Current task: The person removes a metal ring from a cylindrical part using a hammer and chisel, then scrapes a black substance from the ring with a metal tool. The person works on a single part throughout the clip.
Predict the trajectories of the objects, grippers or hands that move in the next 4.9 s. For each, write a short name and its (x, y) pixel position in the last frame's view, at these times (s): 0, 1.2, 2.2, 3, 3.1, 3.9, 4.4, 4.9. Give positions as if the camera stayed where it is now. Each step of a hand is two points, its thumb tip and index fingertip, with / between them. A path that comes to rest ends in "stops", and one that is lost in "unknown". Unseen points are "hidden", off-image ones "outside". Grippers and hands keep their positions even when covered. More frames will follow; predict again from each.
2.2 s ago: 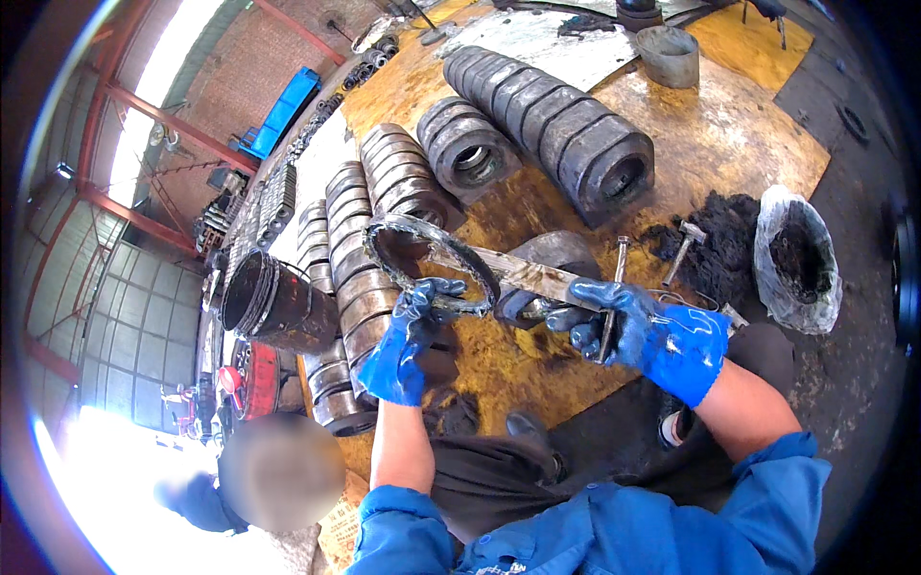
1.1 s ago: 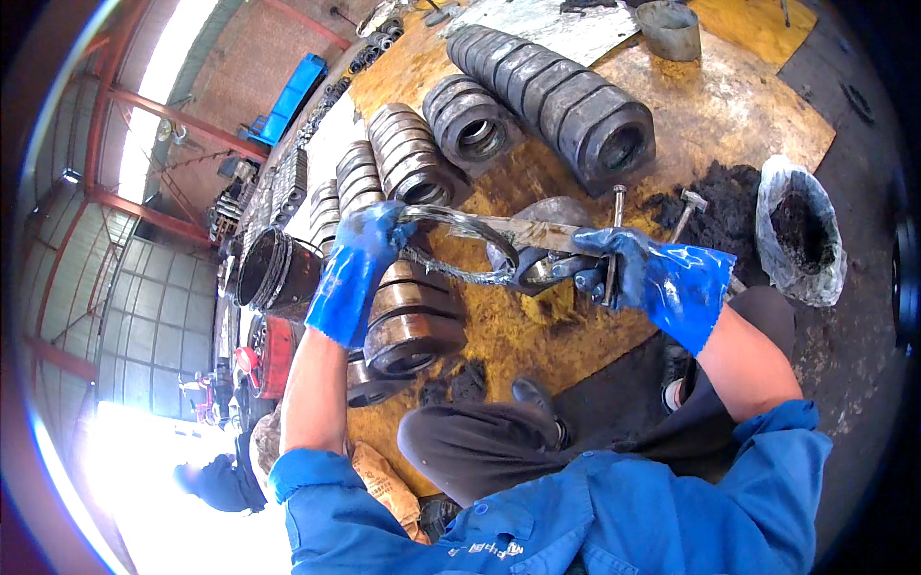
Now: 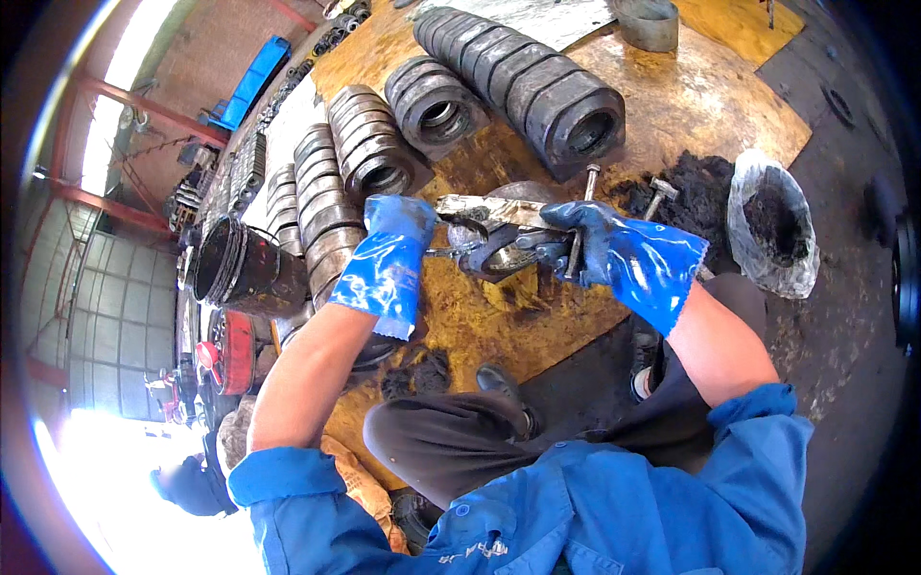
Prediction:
greasy metal ring: (458, 241) (454, 267) (464, 265) (443, 234) (434, 228) (401, 195) (386, 182) (379, 180)
flat metal scraper with bolt crossbar: (530, 214) (488, 260) (499, 249) (541, 200) (536, 198) (523, 227) (503, 238) (487, 242)
left hand: (415, 220)/(410, 222) (431, 273)/(427, 280) (439, 272)/(435, 275) (421, 253)/(417, 250) (414, 250)/(409, 249) (388, 233)/(392, 229) (383, 232)/(389, 221) (393, 226)/(393, 210)
right hand: (547, 206)/(535, 221) (560, 272)/(513, 260) (558, 259)/(517, 248) (571, 221)/(560, 205) (564, 220)/(555, 202) (540, 244)/(532, 245) (520, 254)/(511, 257) (507, 263)/(494, 267)

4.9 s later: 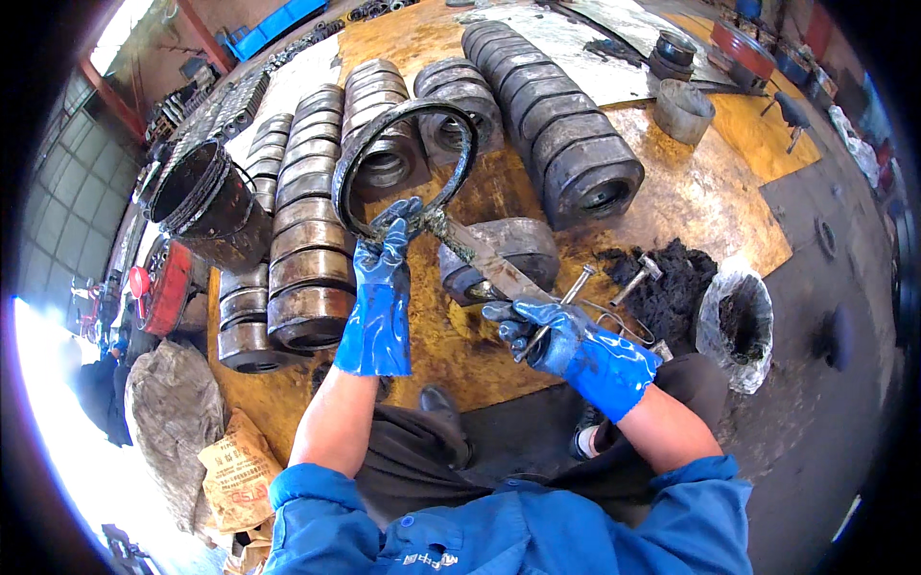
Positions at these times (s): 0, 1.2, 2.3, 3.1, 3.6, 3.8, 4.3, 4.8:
greasy metal ring: (404, 168) (372, 199) (376, 184) (389, 175) (372, 156) (349, 165) (382, 169) (441, 232)
flat metal scraper with bolt crossbar: (499, 273) (658, 190) (711, 371) (725, 407) (782, 250) (630, 147) (481, 234) (552, 234)
left hand: (402, 223)/(404, 206) (384, 247)/(391, 226) (360, 265)/(367, 246) (392, 219)/(400, 206) (388, 212)/(399, 192) (372, 219)/(385, 197) (394, 228)/(409, 213) (410, 260)/(422, 251)
right hand: (517, 301)/(496, 300) (689, 223)/(665, 220) (705, 391)/(707, 381) (725, 432)/(718, 420) (779, 303)/(766, 292) (678, 200)/(645, 193) (519, 254)/(489, 258) (595, 242)/(568, 257)

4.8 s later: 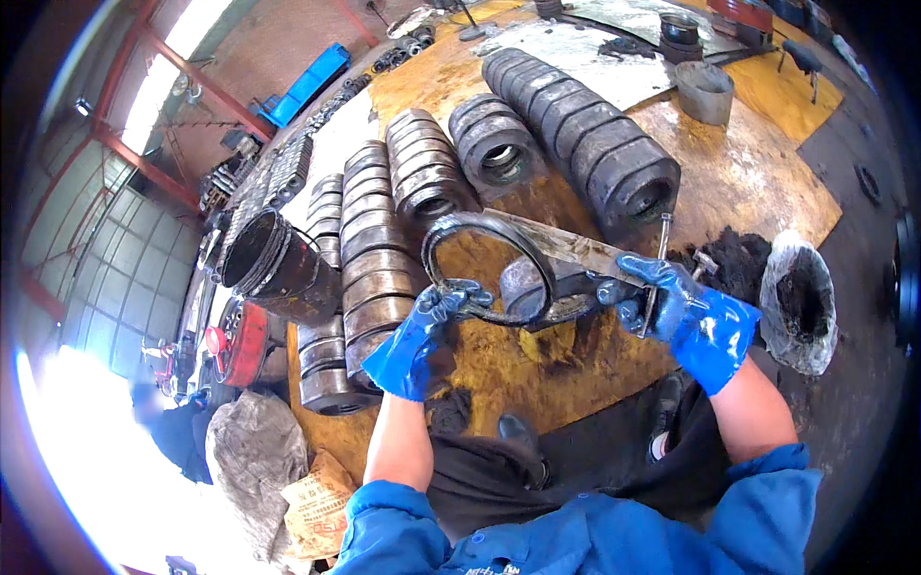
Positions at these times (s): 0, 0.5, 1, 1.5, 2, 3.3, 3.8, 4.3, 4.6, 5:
greasy metal ring: (488, 269) (527, 311) (523, 304) (523, 309) (507, 271) (487, 221) (502, 258) (501, 263) (490, 233) (464, 216)
flat metal scraper with bolt crossbar: (583, 253) (587, 290) (579, 294) (585, 292) (604, 263) (590, 260) (550, 244) (538, 266) (592, 230) (566, 269)
left hand: (463, 298)/(474, 288) (485, 305)/(483, 293) (488, 312)/(489, 309) (491, 315)/(490, 311) (476, 289)/(475, 282) (470, 268)/(469, 257) (478, 289)/(477, 282) (476, 289)/(470, 280) (473, 273)/(469, 262) (463, 266)/(457, 252)
right hand: (624, 253)/(603, 272) (625, 283)/(605, 297) (629, 319)/(614, 297) (636, 312)/(601, 291) (624, 280)/(616, 279) (610, 266)/(596, 270) (599, 290)/(587, 276) (599, 295)/(565, 280) (611, 253)/(604, 238) (586, 291)/(575, 287)

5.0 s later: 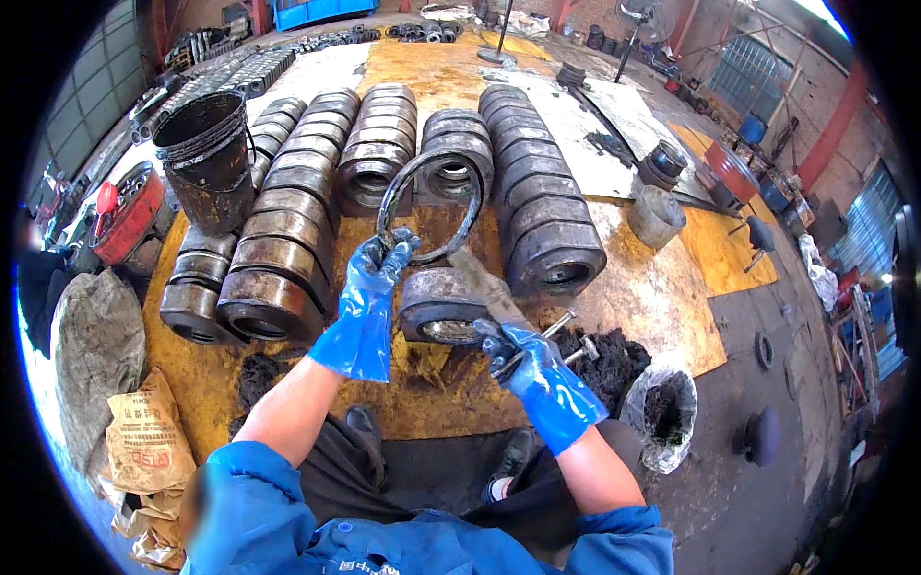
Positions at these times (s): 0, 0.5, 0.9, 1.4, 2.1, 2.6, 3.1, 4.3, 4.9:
greasy metal ring: (430, 206) (447, 225) (443, 242) (396, 171) (379, 158) (399, 161) (425, 180) (397, 179) (390, 169)
flat metal scraper with bolt crossbar: (494, 298) (531, 277) (487, 268) (510, 266) (469, 277) (485, 268) (509, 271) (495, 283) (485, 281)
left hand: (405, 249)/(405, 234) (413, 257)/(416, 246) (411, 265)/(411, 254) (382, 221)/(383, 207) (375, 213)/(377, 195) (382, 214)/(386, 199) (397, 229)/(399, 215) (385, 224)/(387, 213) (380, 218)/(382, 204)
right hand: (505, 324)/(493, 317) (540, 298)/(533, 286) (519, 324)/(506, 293) (533, 312)/(517, 299) (495, 311)/(478, 297) (517, 305)/(496, 297) (531, 297)/(518, 293) (524, 310)/(504, 303) (514, 310)/(490, 303)

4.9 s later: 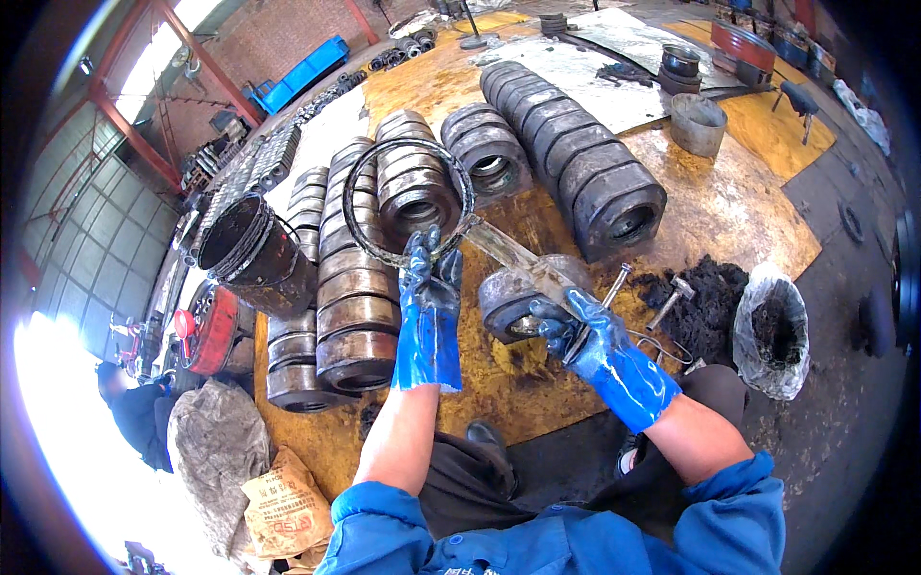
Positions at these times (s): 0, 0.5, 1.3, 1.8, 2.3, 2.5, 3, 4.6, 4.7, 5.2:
greasy metal ring: (407, 203) (439, 196) (508, 250) (520, 266) (504, 244) (515, 259) (514, 255) (470, 245) (464, 247) (452, 234)
flat metal scraper with bolt crossbar: (535, 270) (562, 238) (593, 246) (566, 276) (611, 243) (605, 248) (598, 244) (768, 407) (768, 403) (759, 422)
left hand: (417, 251)/(416, 236) (435, 254)/(435, 238) (468, 291)/(476, 275) (480, 294)/(488, 282) (469, 281)/(476, 269) (480, 291)/(485, 279) (483, 284)/(486, 275) (437, 284)/(443, 268) (437, 283)/(442, 267) (432, 273)/(441, 261)
right hand: (575, 288)/(550, 289) (608, 263)/(590, 256) (638, 257)/(611, 258) (614, 279)/(590, 278) (651, 260)/(630, 259) (642, 262)/(621, 264) (644, 263)/(619, 262) (762, 437)/(768, 415) (764, 438)/(770, 417) (762, 448)/(751, 441)

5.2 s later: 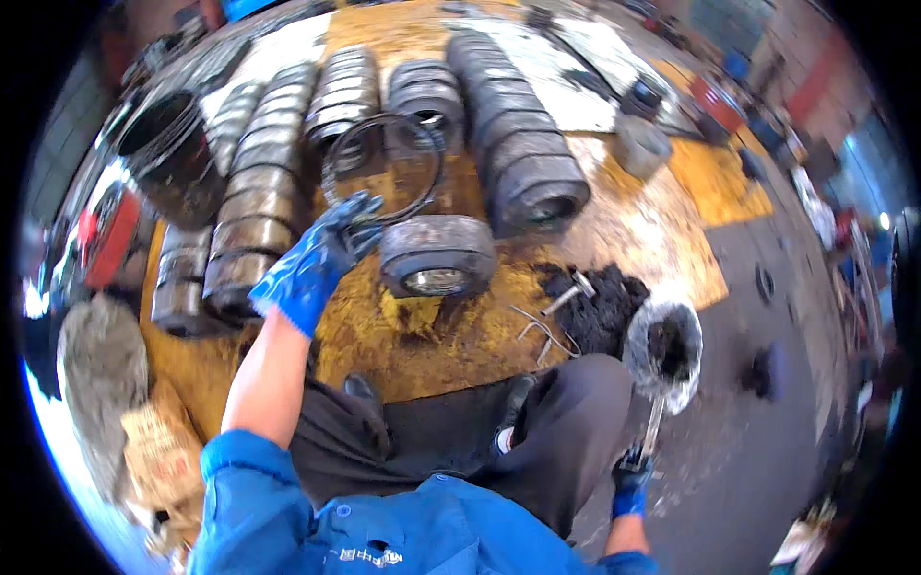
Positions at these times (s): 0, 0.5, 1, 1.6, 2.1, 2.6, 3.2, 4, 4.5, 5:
greasy metal ring: (383, 170) (385, 138) (414, 169) (482, 199) (512, 203) (491, 202) (459, 208) (364, 136) (333, 142) (382, 165)
flat metal scraper with bolt crossbar: (652, 428) (718, 251) (500, 212) (505, 213) (526, 205) (509, 216) (528, 209) (523, 207) (451, 218) (457, 224)
left hand: (353, 204)/(364, 195) (355, 188)/(371, 174) (382, 215)/(387, 201) (411, 263)/(411, 244) (515, 207)/(478, 196) (463, 189)/(454, 197) (437, 202)/(428, 204) (351, 188)/(366, 175) (357, 193)/(378, 176) (363, 207)/(375, 199)
right hand: (653, 454)/(642, 445) (723, 290)/(711, 273) (527, 229)/(500, 228) (524, 239)/(506, 228) (531, 234)/(519, 220) (523, 243)/(510, 230) (537, 229)/(520, 218) (549, 234)/(525, 227) (479, 247)/(445, 240) (473, 254)/(448, 245)

